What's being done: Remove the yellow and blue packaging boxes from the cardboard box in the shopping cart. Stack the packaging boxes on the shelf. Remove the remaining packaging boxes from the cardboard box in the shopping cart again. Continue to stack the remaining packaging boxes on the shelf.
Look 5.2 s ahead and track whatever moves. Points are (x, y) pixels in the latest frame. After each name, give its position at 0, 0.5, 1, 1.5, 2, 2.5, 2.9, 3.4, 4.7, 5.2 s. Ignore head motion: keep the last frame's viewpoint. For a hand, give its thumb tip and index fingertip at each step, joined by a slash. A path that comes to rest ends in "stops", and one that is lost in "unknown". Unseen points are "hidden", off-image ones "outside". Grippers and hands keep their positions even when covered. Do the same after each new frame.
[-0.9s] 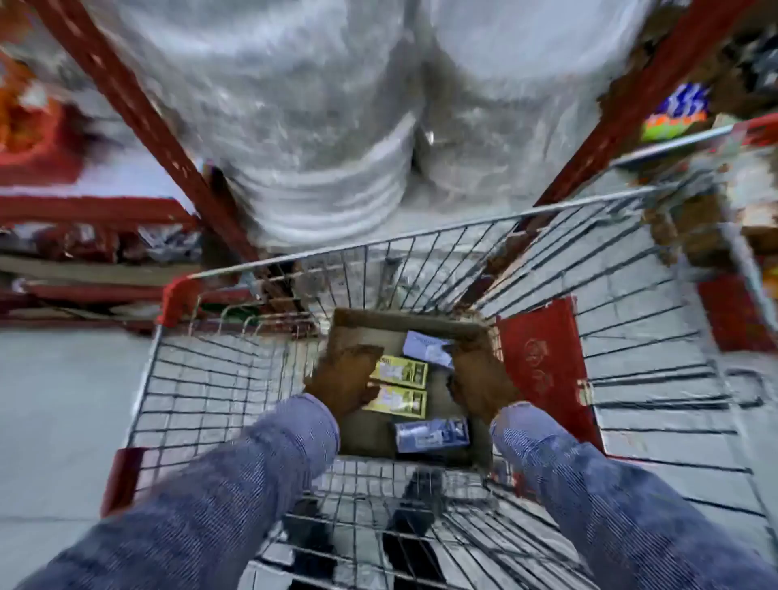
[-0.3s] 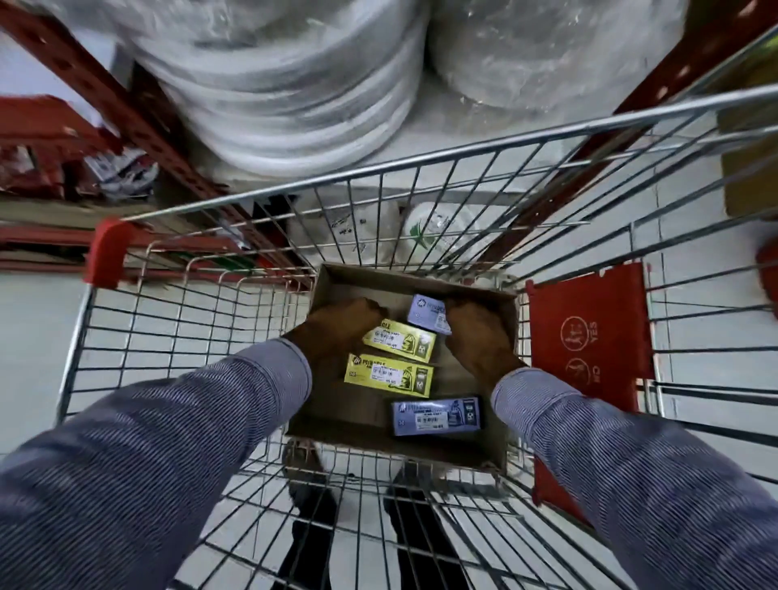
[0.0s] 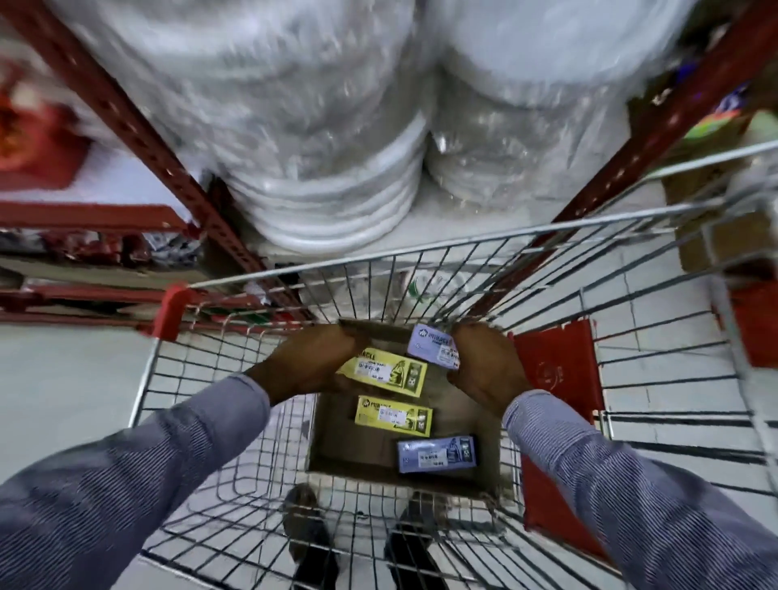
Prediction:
yellow packaging box: (394, 416) (394, 416) (394, 416) (394, 416) (394, 416) (394, 416) (394, 416) (394, 416) (314, 246) hidden
blue packaging box: (436, 454) (436, 454) (436, 454) (436, 454) (436, 454) (436, 454) (436, 454) (436, 454) (443, 336) hidden

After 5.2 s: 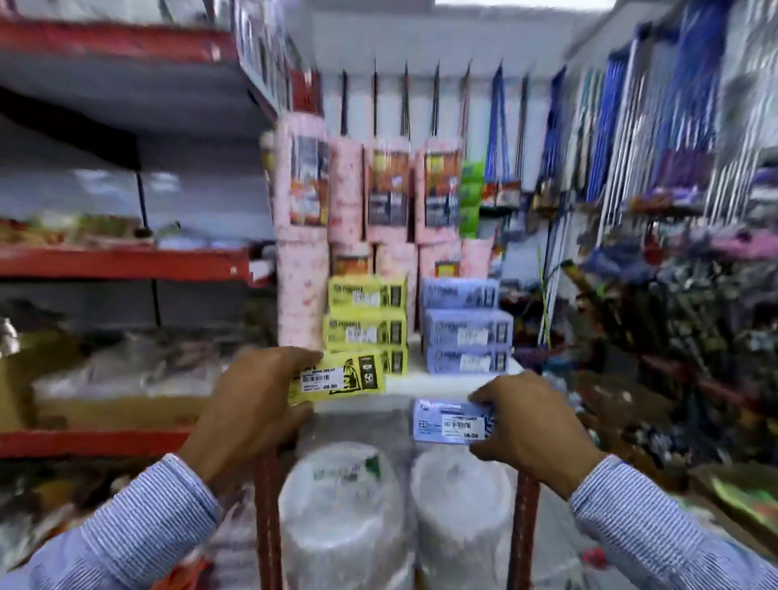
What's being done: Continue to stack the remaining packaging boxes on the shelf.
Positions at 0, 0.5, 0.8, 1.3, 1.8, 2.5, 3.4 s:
yellow packaging box: (337, 376) (369, 284) (370, 288) (369, 294) stops
blue packaging box: (455, 422) (468, 288) (464, 294) stops
left hand: (311, 414)/(318, 357) (350, 308)/(362, 273) (354, 307)/(366, 276) (352, 305)/(366, 275) (338, 308)/(351, 276) (439, 297)/(456, 270) (447, 309)/(460, 276)
right hand: (478, 448)/(491, 422) (477, 310)/(490, 290) (476, 306)/(478, 290) (420, 314)/(418, 274) (391, 303)/(371, 270) (475, 326)/(470, 281) (481, 314)/(488, 275)

